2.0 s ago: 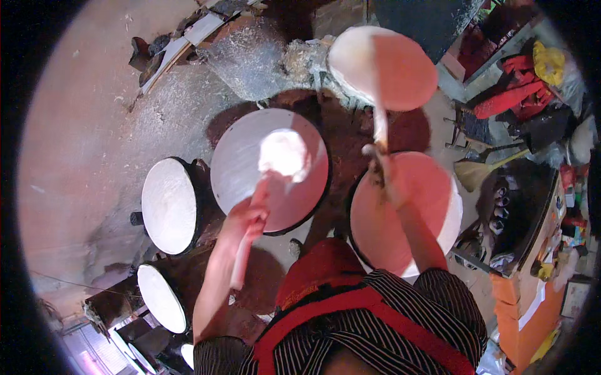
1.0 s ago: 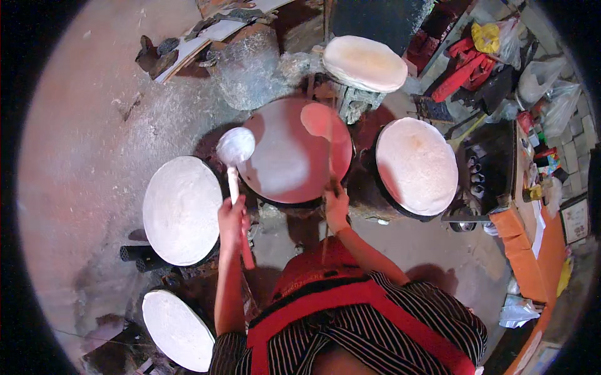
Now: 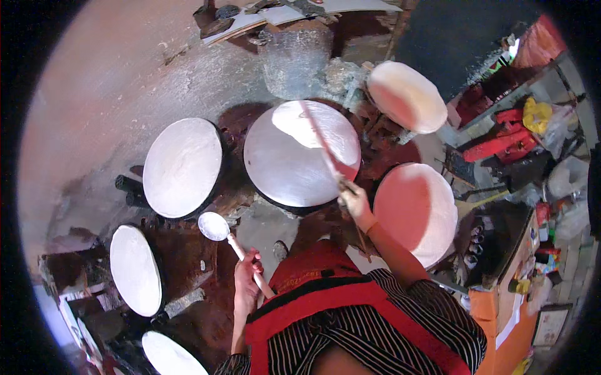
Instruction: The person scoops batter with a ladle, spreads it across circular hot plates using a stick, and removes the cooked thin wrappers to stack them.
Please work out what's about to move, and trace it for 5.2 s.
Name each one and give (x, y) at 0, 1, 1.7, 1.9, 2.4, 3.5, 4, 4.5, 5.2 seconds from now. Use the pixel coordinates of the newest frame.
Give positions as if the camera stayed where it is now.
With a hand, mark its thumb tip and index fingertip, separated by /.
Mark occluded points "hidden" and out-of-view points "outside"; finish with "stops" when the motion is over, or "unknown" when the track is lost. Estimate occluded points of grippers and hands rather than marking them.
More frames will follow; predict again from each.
metal ladle with white handle: (236, 247) (254, 289) (231, 253) (218, 259) (191, 302) (257, 282) (265, 269) (276, 260) (283, 205)
long flat wooden spreading stick: (333, 169) (327, 153) (310, 195) (328, 213) (252, 187) (307, 217) (317, 185) (354, 190) (344, 212)
left hand: (254, 252)/(255, 252) (273, 292)/(275, 289) (250, 265)/(252, 259) (231, 269)/(235, 267) (206, 310)/(210, 306) (275, 291)/(278, 284) (282, 282)/(281, 280) (284, 275)/(286, 272) (288, 208)/(288, 208)
right hand: (341, 188)/(339, 178) (354, 169)/(344, 164) (349, 232)/(344, 220) (335, 259)/(335, 246) (244, 197)/(247, 190) (319, 232)/(315, 226) (325, 200)/(322, 196) (348, 214)/(353, 203) (348, 242)/(346, 232)

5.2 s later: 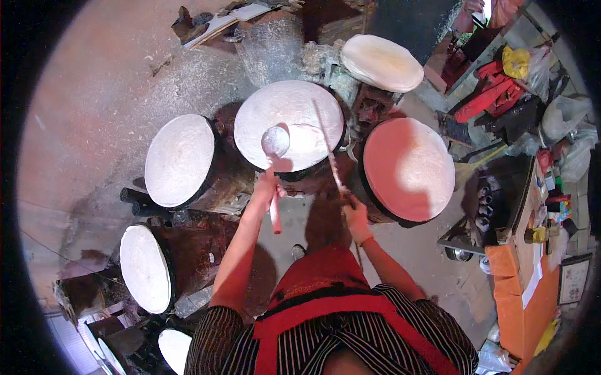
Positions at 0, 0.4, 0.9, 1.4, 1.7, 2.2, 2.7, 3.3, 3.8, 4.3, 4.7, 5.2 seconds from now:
metal ladle with white handle: (274, 173) (255, 181) (246, 246) (292, 261) (333, 259) (341, 218) (301, 164) (347, 266) (392, 368) (390, 374) outside outside
long flat wooden spreading stick: (335, 173) (344, 170) (294, 173) (415, 95) (406, 103) (454, 35) (363, 77) (320, 111) (344, 360) outside outside outside
thin round wrapper: (408, 169) (408, 169) (408, 169) (408, 169) (398, 171) (432, 88) (382, 62) stops
left hand: (279, 176)/(279, 176) (259, 177)/(263, 176) (253, 251)/(250, 255) (291, 270)/(296, 265) (331, 267)/(338, 261) (342, 222)/(347, 219) (304, 174)/(310, 172) (353, 268)/(355, 262) (392, 371)/(389, 367) (397, 370)/(396, 370) outside outside
right hand: (345, 203)/(342, 194) (348, 185)/(343, 183) (316, 212)/(318, 203) (445, 135)/(444, 134) (429, 135)/(430, 136) (463, 46)/(464, 47) (388, 75)/(389, 72) (361, 132)/(360, 133) (370, 327)/(364, 324) (372, 372)/outside (373, 361)/outside outside

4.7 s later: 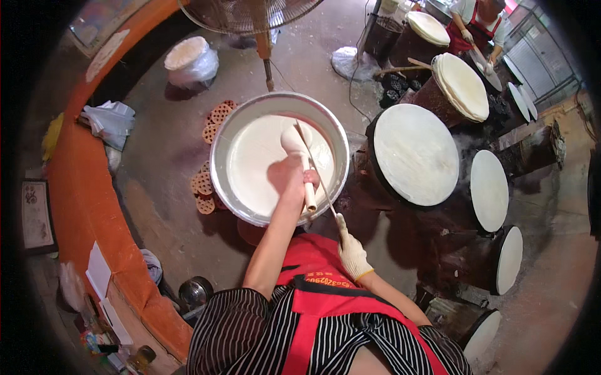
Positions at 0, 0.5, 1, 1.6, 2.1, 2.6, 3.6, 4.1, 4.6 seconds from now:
metal ladle with white handle: (303, 164) (215, 59) (259, 170) outside outside outside (377, 337) (350, 341) (333, 336)
long flat wooden spreading stick: (319, 178) (337, 124) (356, 237) outside outside outside outside outside outside
left hand: (301, 158)/(301, 166) (212, 49)/(225, 67) (258, 165)/(253, 181) outside outside outside (363, 340)/(363, 340) (342, 345)/(337, 345) (326, 342)/(325, 342)
right hand: (342, 243)/(343, 216) (358, 246)/(373, 222) (319, 302)/(339, 295) outside outside outside outside outside outside

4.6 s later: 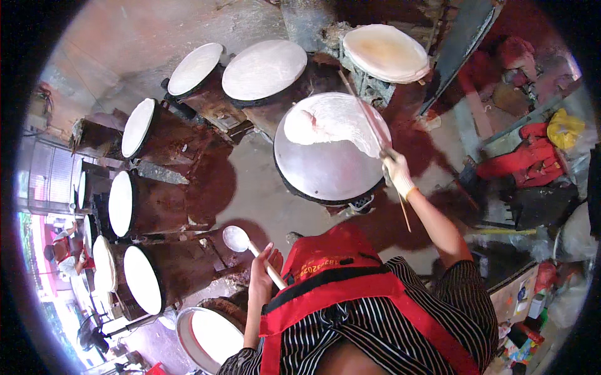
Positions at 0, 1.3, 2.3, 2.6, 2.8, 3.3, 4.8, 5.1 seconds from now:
metal ladle with white handle: (255, 251) (231, 233) (223, 247) (239, 248) (253, 250) (259, 241) (299, 182) (261, 200)
long flat wooden spreading stick: (377, 145) (366, 212) (294, 194) (348, 209) (334, 206) (346, 165) (328, 191) (335, 200)
left hand: (268, 249)/(271, 246) (241, 242)/(247, 236) (235, 260)/(240, 251) (251, 261)/(257, 252) (268, 261)/(273, 253) (275, 252)/(276, 256) (308, 194)/(316, 192) (264, 203)/(266, 205)
right hand: (382, 161)/(379, 154) (359, 261)/(358, 254) (294, 200)/(294, 192) (351, 221)/(348, 217) (335, 211)/(331, 211) (354, 190)/(354, 184) (334, 226)/(332, 220) (341, 231)/(343, 221)

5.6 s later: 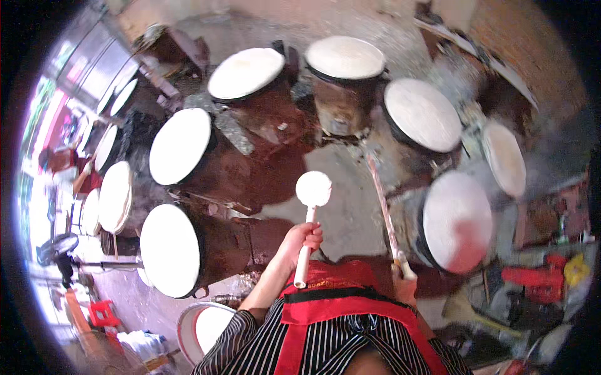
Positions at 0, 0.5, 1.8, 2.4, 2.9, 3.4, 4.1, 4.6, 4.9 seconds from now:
metal ladle with white handle: (310, 220) (206, 213) (164, 185) (146, 252) (148, 224) (205, 65) (247, 55) (223, 51) (210, 101)
long flat wooden spreading stick: (385, 211) (221, 132) (132, 78) (131, 162) (158, 145) (220, 63) (284, 73) (277, 70) (279, 77)
thin round wrapper: (246, 73) (246, 73) (165, 100) (114, 195) stops
left hand: (317, 223)/(314, 228) (213, 213)/(213, 214) (166, 184)/(168, 180) (149, 248)/(149, 246) (152, 220)/(153, 220) (209, 70)/(202, 69) (248, 63)/(248, 62) (228, 60)/(225, 60) (215, 99)/(218, 102)
right hand: (397, 266)/(403, 254) (257, 132)/(259, 126) (143, 94)/(144, 96) (129, 169)/(132, 169) (164, 151)/(165, 150) (275, 54)/(262, 48) (293, 83)/(294, 80) (279, 74)/(277, 75) (278, 82)/(280, 80)

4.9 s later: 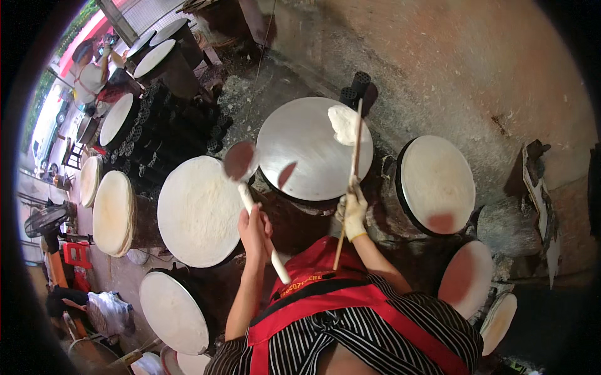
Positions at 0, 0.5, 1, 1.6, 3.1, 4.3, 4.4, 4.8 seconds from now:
metal ladle with white handle: (250, 204) (245, 240) (257, 254) (289, 272) (233, 291) (274, 284) (281, 280) (294, 278)
long flat wooden spreading stick: (353, 178) (359, 173) (339, 165) (374, 147) (297, 198) (346, 197) (330, 210) (373, 156)
left hand: (258, 206)/(261, 211) (261, 241)/(259, 245) (270, 247)/(273, 253) (300, 260)/(303, 258) (248, 295)/(252, 289) (289, 290)/(290, 288) (296, 285)/(297, 284) (310, 278)/(311, 279)
right hand: (349, 188)/(352, 180) (363, 173)/(358, 181) (355, 177)/(349, 172) (377, 147)/(363, 141) (295, 206)/(288, 203) (348, 200)/(347, 190) (336, 217)/(330, 206) (377, 164)/(371, 157)

